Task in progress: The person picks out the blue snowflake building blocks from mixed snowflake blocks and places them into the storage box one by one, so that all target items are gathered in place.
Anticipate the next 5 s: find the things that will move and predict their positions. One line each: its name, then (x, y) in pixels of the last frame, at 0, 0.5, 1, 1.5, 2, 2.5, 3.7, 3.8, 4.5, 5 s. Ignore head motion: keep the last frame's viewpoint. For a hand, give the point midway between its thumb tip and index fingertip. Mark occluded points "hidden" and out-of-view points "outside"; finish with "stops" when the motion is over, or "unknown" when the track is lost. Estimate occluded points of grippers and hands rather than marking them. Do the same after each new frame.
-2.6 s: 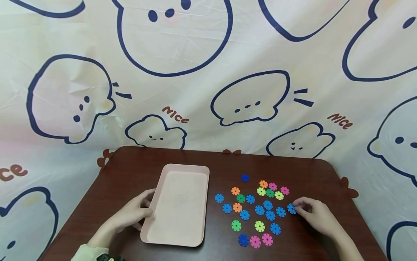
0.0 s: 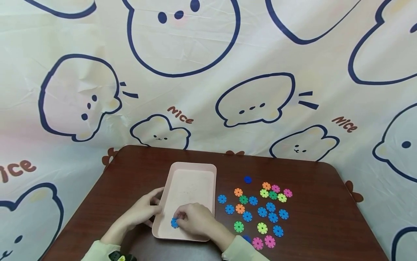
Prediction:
blue snowflake block: (222, 199) (222, 199) (222, 199) (222, 199) (222, 199) (222, 199) (221, 190) (220, 190) (194, 199) (180, 208)
right hand: (172, 221) (178, 213) (196, 199) (214, 194) (217, 199) (217, 200) (217, 190) (215, 190) (190, 199) (176, 208)

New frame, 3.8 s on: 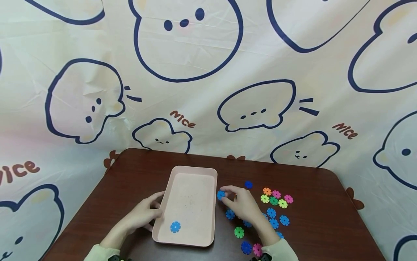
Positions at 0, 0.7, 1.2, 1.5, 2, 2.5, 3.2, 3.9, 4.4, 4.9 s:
blue snowflake block: (221, 195) (195, 204) (181, 212) (178, 214) stops
right hand: (216, 194) (190, 203) (176, 212) (174, 213) (178, 212) (202, 204) (224, 211) (224, 215) (223, 214) (221, 209)

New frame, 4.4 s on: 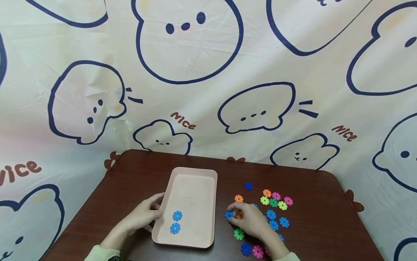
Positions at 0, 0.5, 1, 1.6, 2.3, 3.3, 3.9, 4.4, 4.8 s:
blue snowflake block: (229, 215) (226, 211) (220, 203) (203, 199) (186, 202) (179, 206) stops
right hand: (223, 216) (221, 210) (214, 201) (197, 198) (181, 201) (179, 200) (197, 194) (224, 195) (239, 199)

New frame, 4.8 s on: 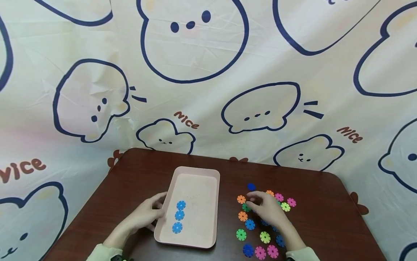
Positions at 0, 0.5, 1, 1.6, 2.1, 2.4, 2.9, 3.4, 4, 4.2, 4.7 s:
blue snowflake block: (256, 208) (256, 208) (256, 208) (256, 207) (254, 206) (253, 203) (245, 195) (228, 190) (205, 192) (199, 191) (189, 192)
right hand: (242, 199) (250, 205) (251, 208) (250, 207) (248, 205) (248, 202) (239, 195) (223, 190) (201, 191) (195, 190) (186, 190)

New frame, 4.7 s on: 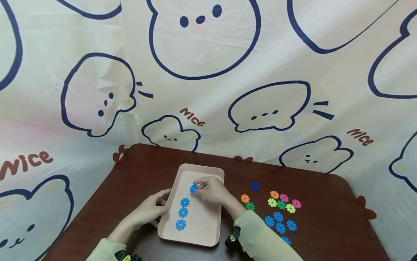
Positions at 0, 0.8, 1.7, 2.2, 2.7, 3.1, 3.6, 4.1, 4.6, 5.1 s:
right hand: (190, 188) (187, 186) (222, 186) (242, 202) (249, 220) (248, 225) (247, 225) (246, 224) (246, 225) (245, 217)

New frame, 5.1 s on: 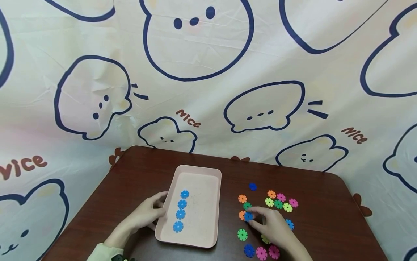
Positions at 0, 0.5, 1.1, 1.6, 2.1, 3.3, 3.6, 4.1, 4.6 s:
blue snowflake block: (248, 217) (234, 199) (210, 186) (195, 184) (190, 185) stops
right hand: (242, 217) (229, 199) (205, 187) (191, 182) (186, 183) (210, 184) (230, 192) (249, 204) (259, 219)

